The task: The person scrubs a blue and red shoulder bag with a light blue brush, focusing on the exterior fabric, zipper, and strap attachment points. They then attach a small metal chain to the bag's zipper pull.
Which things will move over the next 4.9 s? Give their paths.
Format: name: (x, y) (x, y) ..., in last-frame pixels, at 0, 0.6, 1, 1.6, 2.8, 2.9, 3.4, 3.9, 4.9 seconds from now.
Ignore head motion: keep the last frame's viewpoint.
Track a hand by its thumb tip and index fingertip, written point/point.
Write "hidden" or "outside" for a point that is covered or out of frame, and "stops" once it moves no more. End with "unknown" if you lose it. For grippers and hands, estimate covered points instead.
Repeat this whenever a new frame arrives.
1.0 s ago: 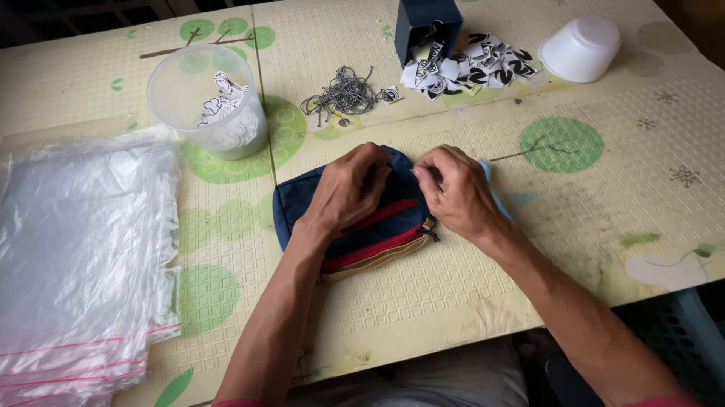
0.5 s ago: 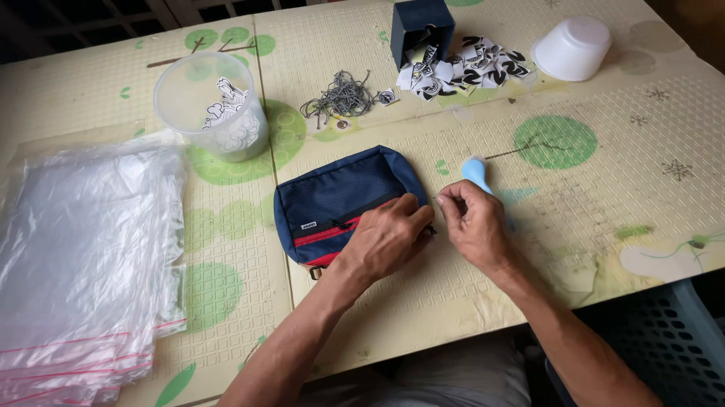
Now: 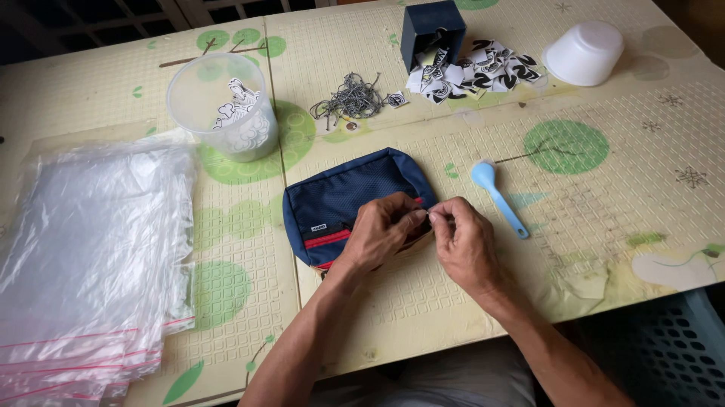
small metal chain: (429, 215) (425, 219) (422, 220) (420, 217) (420, 221) (419, 222) (425, 227) (415, 230) (425, 225)
left hand: (423, 217)/(423, 215) (414, 209)/(418, 216) (414, 210)/(417, 215) (417, 213)/(418, 217) (415, 219)/(416, 208) (414, 219)/(413, 207) stops
right hand: (436, 212)/(436, 214) (430, 214)/(430, 219) (427, 216)/(429, 221) (426, 219)/(425, 224) (418, 222)/(419, 223) (419, 224)/(418, 224) (421, 227)/(423, 223) (418, 231)/(412, 231) (427, 230)/(427, 220)

